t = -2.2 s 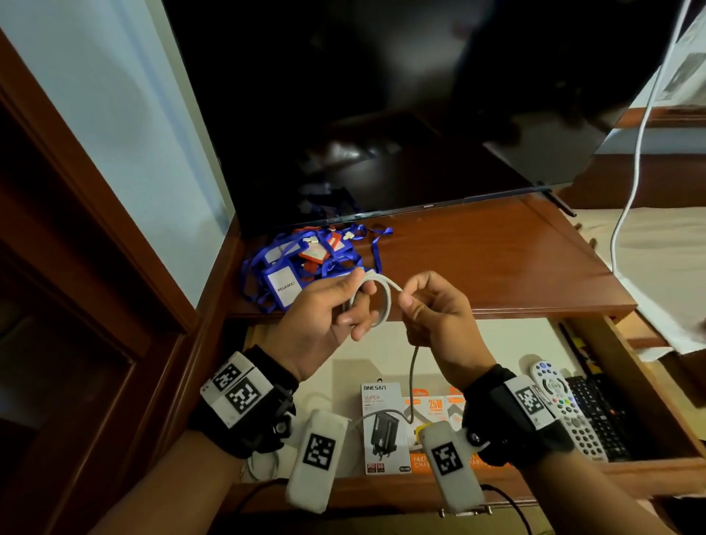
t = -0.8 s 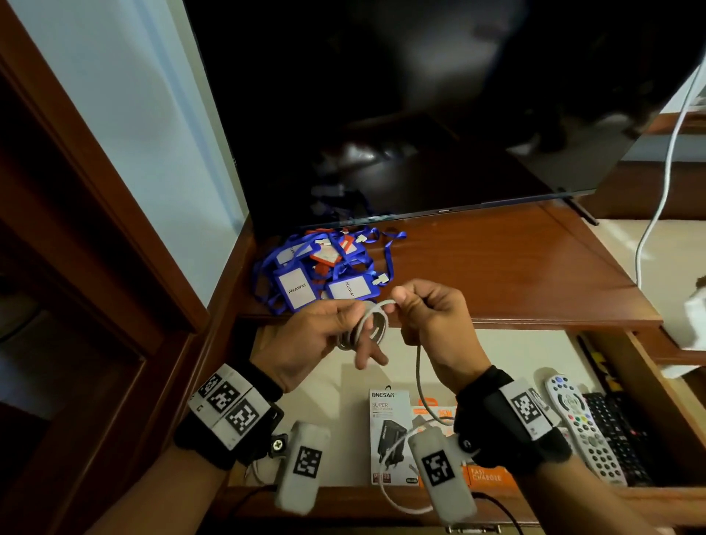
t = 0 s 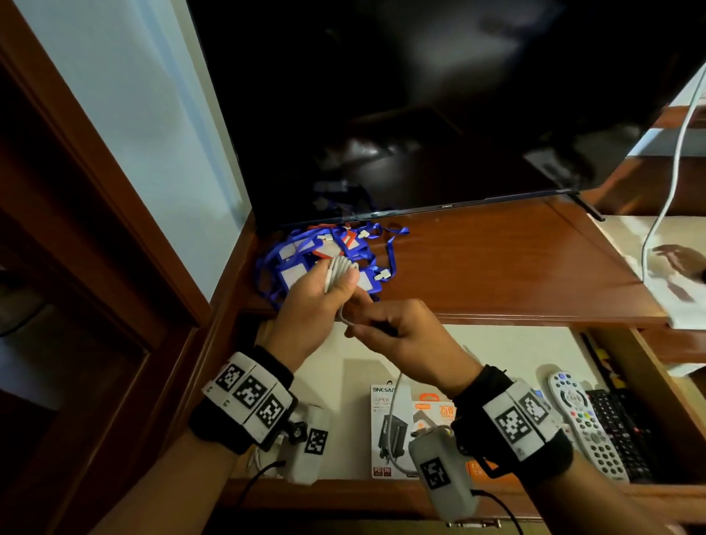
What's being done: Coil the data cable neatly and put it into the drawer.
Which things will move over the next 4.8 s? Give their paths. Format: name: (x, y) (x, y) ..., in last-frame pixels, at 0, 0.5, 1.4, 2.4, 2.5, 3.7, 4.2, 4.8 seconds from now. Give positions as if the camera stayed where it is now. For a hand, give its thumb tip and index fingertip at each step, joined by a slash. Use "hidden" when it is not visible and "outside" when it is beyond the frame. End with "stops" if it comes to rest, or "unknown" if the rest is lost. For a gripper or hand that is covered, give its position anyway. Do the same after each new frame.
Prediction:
white data cable: (340, 276) (368, 314) (349, 272) (380, 341) (379, 339) (363, 312) (364, 315) (385, 316)
left hand: (354, 266)/(359, 282) (375, 295)/(380, 318) (353, 268)/(362, 285) (384, 302)/(382, 326) (381, 296)/(379, 327) (354, 304)/(362, 309) (357, 305)/(363, 318) (374, 308)/(383, 313)
right hand: (354, 329)/(347, 332) (391, 298)/(412, 305) (384, 331)/(390, 352) (380, 324)/(371, 318) (379, 327)/(371, 328) (426, 317)/(424, 328) (432, 297)/(428, 305) (419, 315)/(390, 322)

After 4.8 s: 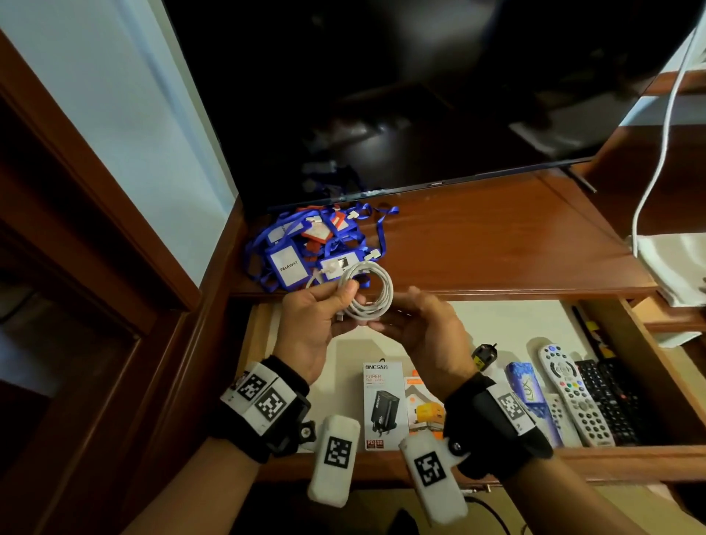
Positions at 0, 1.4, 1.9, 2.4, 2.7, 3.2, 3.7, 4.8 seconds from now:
white data cable: (366, 291) (383, 336) (361, 305) (367, 304) (376, 314) (373, 339) (376, 356) (392, 351)
left hand: (356, 283)/(365, 288) (373, 335)/(375, 316) (352, 301)/(345, 286) (358, 302)/(357, 294) (370, 319)/(371, 316) (364, 336)/(368, 333) (382, 368)/(392, 355) (366, 342)/(362, 348)
right hand: (400, 289)/(371, 297) (389, 347)/(373, 323) (399, 327)/(399, 329) (390, 330)/(394, 344) (386, 320)/(379, 327) (376, 346)/(368, 344) (378, 359)/(375, 363) (392, 350)/(390, 363)

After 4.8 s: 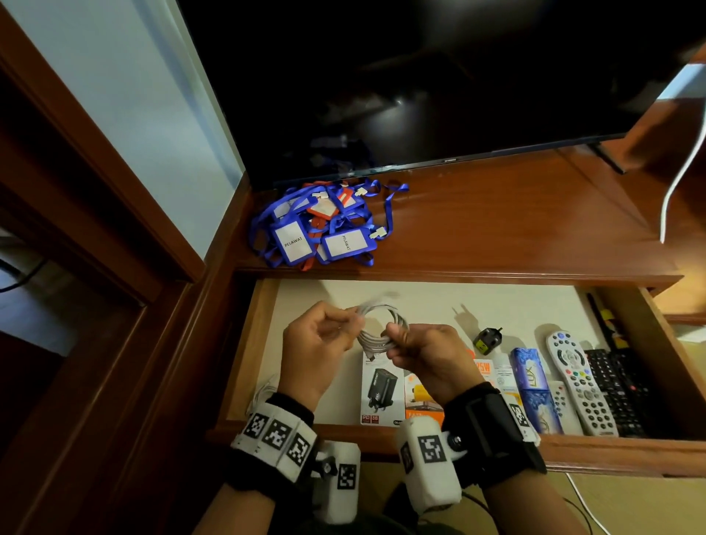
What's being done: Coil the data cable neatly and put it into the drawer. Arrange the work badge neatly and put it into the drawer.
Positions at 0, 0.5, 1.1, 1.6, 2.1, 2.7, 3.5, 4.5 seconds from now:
white data cable: (379, 328) (382, 339) (372, 344) (314, 328) (289, 359) (287, 362) (277, 364) (277, 364)
blue work badge with lanyard: (345, 244) (345, 244) (345, 244) (345, 244) (345, 244) (340, 240) hidden (514, 148)
left hand: (359, 319)/(353, 324) (358, 335)/(369, 326) (348, 329)/(364, 331) (316, 327)/(317, 314) (286, 344)/(285, 343) (277, 345)/(277, 344) (304, 298)/(307, 297) (317, 175)/(317, 171)
right hand: (387, 328)/(384, 340) (396, 340)/(391, 346) (387, 337)/(384, 350) (338, 321)/(341, 326) (356, 254)/(356, 256) (350, 270)/(341, 238) (355, 230)/(351, 227) (511, 160)/(509, 141)

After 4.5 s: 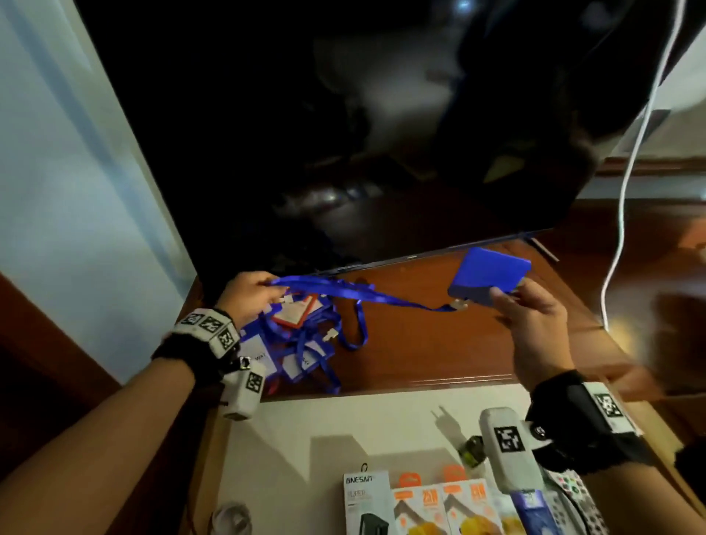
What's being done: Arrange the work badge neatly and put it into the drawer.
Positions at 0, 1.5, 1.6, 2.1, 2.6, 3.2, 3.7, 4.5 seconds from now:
blue work badge with lanyard: (490, 276) (386, 457) (379, 466) outside (303, 374) (360, 518) (340, 414) outside
left hand: (286, 292)/(286, 286) (382, 399)/(374, 372) (364, 410)/(343, 364) (322, 528)/(342, 496) (264, 380)/(271, 372) (330, 479)/(299, 465) (292, 419)/(301, 398) (306, 509)/(302, 493)
right hand: (492, 292)/(491, 278) (401, 442)/(410, 481) (395, 457)/(396, 473) (364, 498)/(360, 516) (376, 459)/(391, 491) (374, 418)/(378, 460) (353, 457)/(367, 492) (329, 475)/(355, 509)

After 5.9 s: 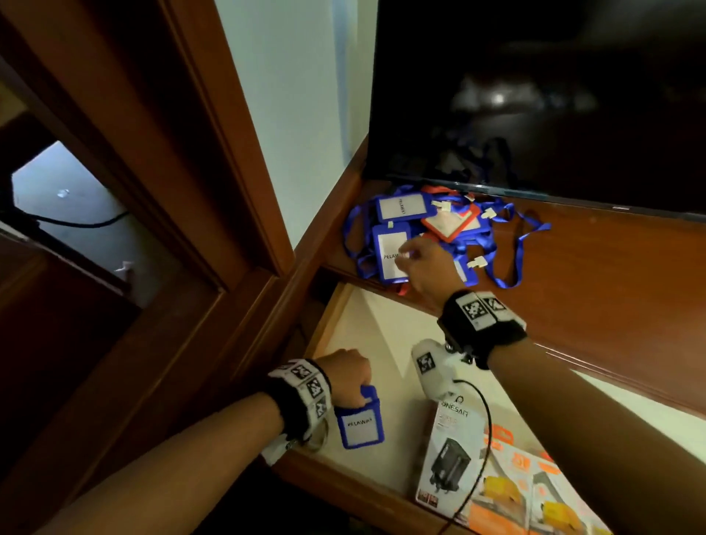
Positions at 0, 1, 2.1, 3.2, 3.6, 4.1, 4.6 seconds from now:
blue work badge with lanyard: (360, 422) (351, 436) (351, 443) stops
blue work badge with lanyard: (392, 253) (452, 202) (603, 436) (426, 436) (407, 431) (404, 416) (374, 399)
left hand: (365, 400)/(350, 395) (366, 395)/(364, 390) (591, 417)/(597, 404) (453, 416)/(501, 390) (433, 419)/(467, 422) (430, 398)/(464, 397) (406, 393)/(425, 382)
right hand: (397, 261)/(398, 255) (428, 195)/(453, 179) (586, 411)/(599, 384) (512, 386)/(510, 418) (527, 420)/(536, 436) (501, 387)/(490, 377) (490, 393)/(481, 393)

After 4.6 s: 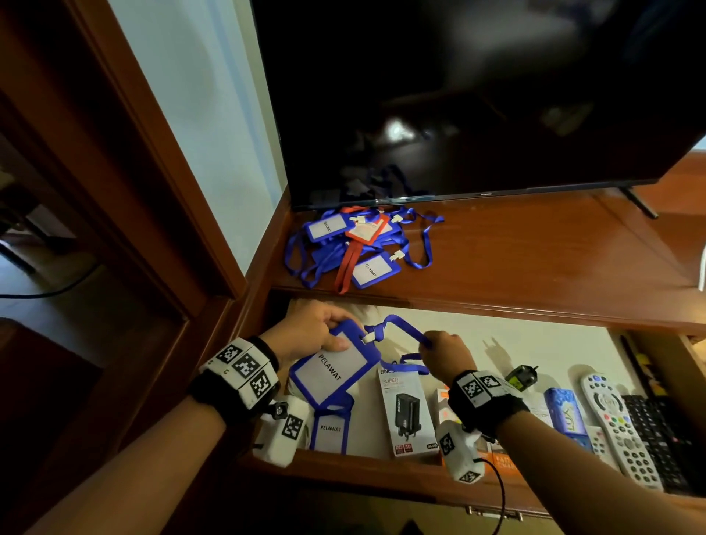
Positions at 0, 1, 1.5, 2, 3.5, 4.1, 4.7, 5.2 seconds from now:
blue work badge with lanyard: (333, 367) (289, 327) (303, 341) (314, 341) (300, 346) (309, 349) (315, 349) (309, 355)
left hand: (350, 343)/(361, 329) (282, 303)/(285, 282) (306, 319)/(314, 302) (328, 325)/(349, 321) (349, 330)/(356, 304) (344, 317)/(353, 307) (353, 309)/(352, 303) (348, 317)/(344, 314)
right hand: (426, 345)/(422, 350) (366, 387)/(367, 347) (386, 379)/(387, 354) (367, 340)/(358, 329) (353, 325)/(347, 312) (397, 294)/(391, 285) (355, 313)/(357, 307) (379, 316)/(374, 323)

